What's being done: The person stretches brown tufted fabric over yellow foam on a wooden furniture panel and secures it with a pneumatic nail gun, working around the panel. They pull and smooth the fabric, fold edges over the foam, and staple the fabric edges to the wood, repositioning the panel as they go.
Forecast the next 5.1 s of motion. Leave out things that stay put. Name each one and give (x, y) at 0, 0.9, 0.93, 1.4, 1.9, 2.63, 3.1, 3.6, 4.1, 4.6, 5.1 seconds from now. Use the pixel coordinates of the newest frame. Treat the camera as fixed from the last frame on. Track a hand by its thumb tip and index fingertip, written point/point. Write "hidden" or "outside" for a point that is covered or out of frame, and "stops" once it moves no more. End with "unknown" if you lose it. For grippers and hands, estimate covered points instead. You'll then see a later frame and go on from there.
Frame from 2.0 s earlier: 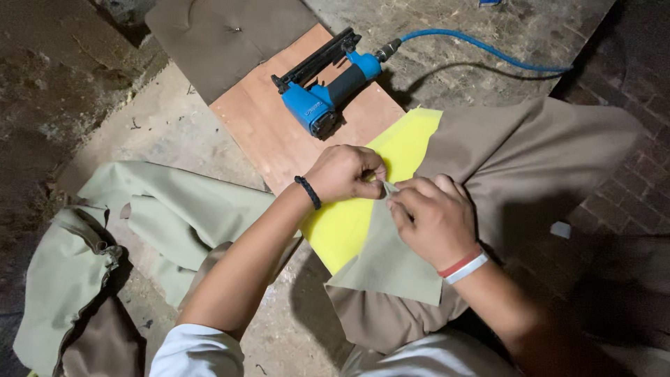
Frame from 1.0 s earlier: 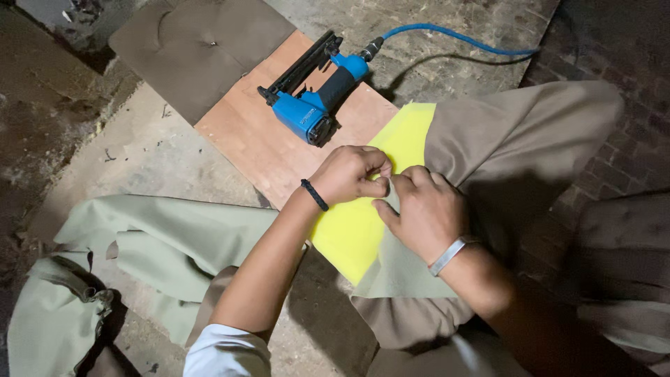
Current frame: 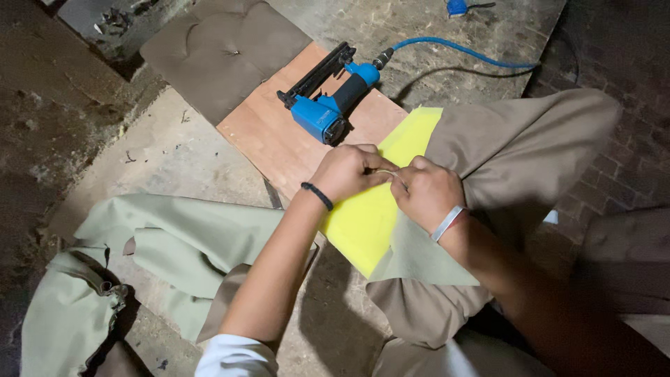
blue pneumatic staple gun: (331, 95) (340, 95) (352, 89) (445, 166) (443, 172) (423, 181) (415, 179) (448, 181) (427, 186) (420, 191) (506, 130)
brown tufted fabric with pale green backing: (473, 199) (441, 191) (441, 190) (427, 208) (424, 221) (410, 242) (396, 245) (435, 270) (436, 270) (437, 271) (550, 311)
left hand: (386, 181)/(389, 170) (367, 168)/(367, 159) (365, 168)/(366, 158) (352, 172)/(354, 162) (355, 171)/(357, 163) (340, 194)/(334, 176) (330, 195)/(322, 180) (352, 228)/(351, 206) (374, 268)/(377, 229) (380, 257)/(377, 232) (443, 312)/(451, 289)
right hand: (397, 179)/(401, 178) (343, 97)/(325, 56) (354, 99)/(342, 63) (401, 184)/(422, 187) (401, 185)/(420, 198) (375, 202)/(393, 215) (360, 203)/(371, 214) (415, 204)/(422, 214) (400, 216)/(415, 225) (394, 222)/(409, 231) (541, 190)/(541, 163)

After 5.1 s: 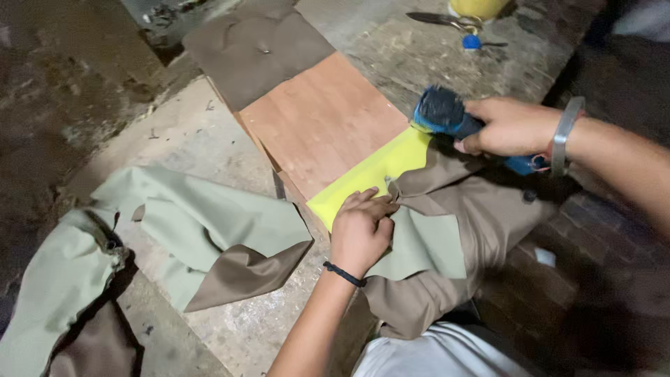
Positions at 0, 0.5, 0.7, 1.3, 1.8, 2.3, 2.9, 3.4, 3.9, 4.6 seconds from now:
blue pneumatic staple gun: (456, 124) (361, 78) (382, 72) stops
brown tufted fabric with pale green backing: (455, 225) (546, 168) (575, 139) (557, 177) (535, 177) (523, 176) (530, 171) (554, 172) (551, 175) (560, 171)
left hand: (387, 217)/(395, 206) (467, 163)/(449, 163) (524, 160)/(479, 155) (411, 155)/(405, 157) (416, 172)/(400, 150) (414, 177)/(398, 177) (477, 191)/(471, 200) (501, 189)/(490, 195) (494, 192)/(477, 195) (497, 192)/(495, 196)
right hand: (457, 147)/(462, 134) (401, 91)/(362, 70) (469, 103)/(456, 95) (515, 119)/(501, 110) (469, 101)/(462, 86) (468, 165)/(459, 162) (473, 163)/(474, 152) (507, 167)/(496, 160) (495, 167)/(483, 162) (511, 166)/(501, 154)

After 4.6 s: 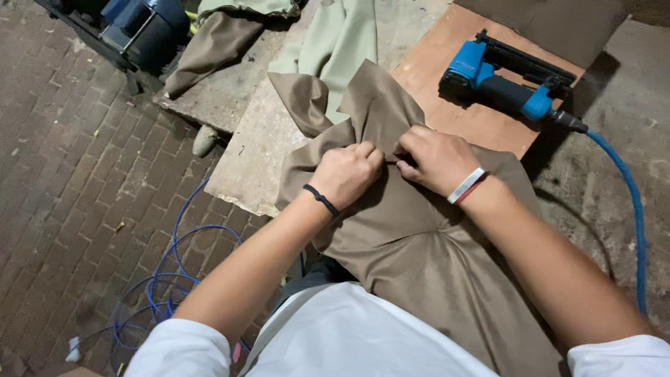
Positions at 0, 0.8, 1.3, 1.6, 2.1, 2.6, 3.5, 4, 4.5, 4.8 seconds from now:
brown tufted fabric with pale green backing: (414, 215) (418, 222) (411, 212) (409, 216) (409, 241) (397, 234) (430, 214) (440, 209) (441, 203) (427, 213)
left hand: (374, 165)/(369, 164) (368, 170)/(366, 165) (358, 174)/(360, 171) (377, 164)/(380, 159) (417, 195)/(421, 187) (417, 191)/(420, 182) (467, 137)/(466, 125) (465, 108)/(472, 101) (470, 117)/(469, 113) (462, 123)/(458, 113)
right hand: (398, 165)/(405, 153) (378, 167)/(386, 157) (414, 166)/(412, 157) (435, 178)/(439, 170) (426, 216)/(437, 215) (422, 212)/(432, 213) (493, 155)/(510, 157) (512, 149)/(514, 159) (515, 143)/(513, 151) (509, 150)/(509, 159)

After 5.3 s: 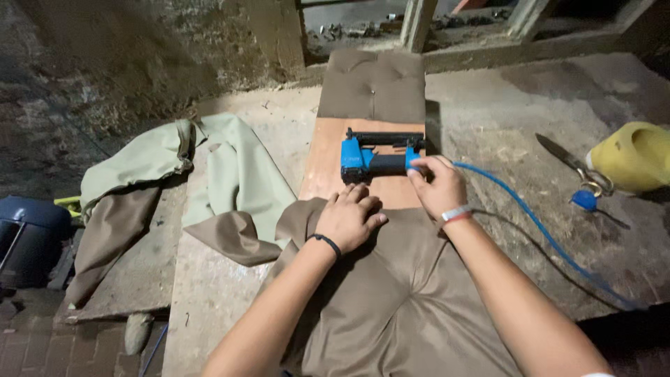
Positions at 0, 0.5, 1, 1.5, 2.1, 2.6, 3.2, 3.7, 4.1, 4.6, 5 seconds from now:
brown tufted fabric with pale green backing: (393, 288) (387, 223) (376, 202) (368, 287) (398, 352) outside (406, 363) (399, 343) (387, 335) (402, 338) (414, 343)
left hand: (384, 218)/(377, 205) (377, 183)/(367, 174) (367, 168)/(358, 162) (354, 200)/(356, 202) outside outside outside outside/(351, 374) outside outside outside
right hand: (413, 173)/(416, 166) (370, 74)/(369, 68) (357, 66)/(358, 65) (366, 251)/(364, 251) (375, 376)/(370, 366) outside (412, 346)/(402, 326) (402, 331)/(392, 302) (394, 329)/(385, 293) (426, 337)/(416, 286) outside/(522, 356)

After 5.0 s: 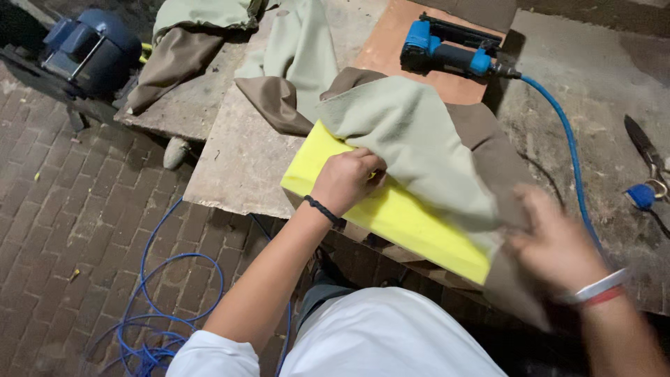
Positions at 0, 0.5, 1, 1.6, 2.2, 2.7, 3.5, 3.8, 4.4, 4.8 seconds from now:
blue pneumatic staple gun: (447, 50) (447, 50) (447, 50) (447, 50) (447, 50) (447, 50) (447, 50) (443, 54) (414, 283) (396, 276)
brown tufted fabric with pale green backing: (429, 145) (432, 142) (405, 148) (406, 172) (406, 174) (400, 157) (421, 115) (419, 83) (410, 118) (407, 126)
left hand: (382, 175)/(382, 168) (383, 192)/(382, 185) (349, 179)/(353, 172) (336, 181)/(345, 186) (333, 191)/(356, 192) (337, 176)/(349, 176) (360, 143)/(362, 143) (370, 131)/(374, 130) (357, 158)/(362, 159) (353, 162)/(360, 163)
right hand: (504, 235)/(514, 186) (507, 193)/(523, 177) (362, 193)/(357, 193) (346, 187)/(344, 195) (355, 199)/(348, 206) (347, 181)/(343, 197) (455, 57)/(455, 65) (427, 38)/outside (347, 222)/(359, 237) (336, 207)/(330, 222)

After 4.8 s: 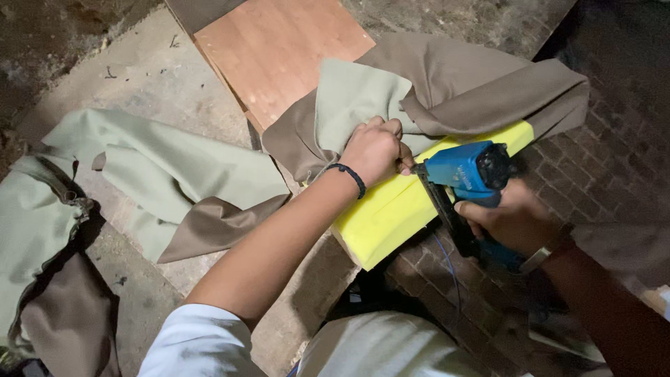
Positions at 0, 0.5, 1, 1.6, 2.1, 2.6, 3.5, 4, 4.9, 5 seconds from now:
blue pneumatic staple gun: (473, 191) (468, 182) (467, 182) (452, 174) (464, 179) (438, 176) (567, 146) (547, 12) (350, 6) (350, 6)
brown tufted fabric with pale green backing: (408, 105) (410, 107) (413, 109) (410, 109) (411, 112) (411, 113) (450, 91) (433, 111) (393, 129) (391, 127)
left hand: (405, 171)/(410, 165) (400, 173)/(405, 170) (399, 175)/(403, 172) (396, 180)/(400, 167) (400, 175)/(404, 168) (396, 170)/(395, 160) (401, 132)/(419, 87) (456, 211)/(456, 209) (302, 214)/(301, 220) (296, 225)/(300, 229)
right hand: (459, 207)/(473, 218) (459, 204)/(469, 212) (452, 202)/(474, 220) (446, 197)/(468, 205) (455, 199)/(462, 209) (443, 200)/(467, 210) (567, 178)/(578, 173) (557, 44)/(568, 31) (393, 87)/(363, 58) (484, 188)/(435, 150)

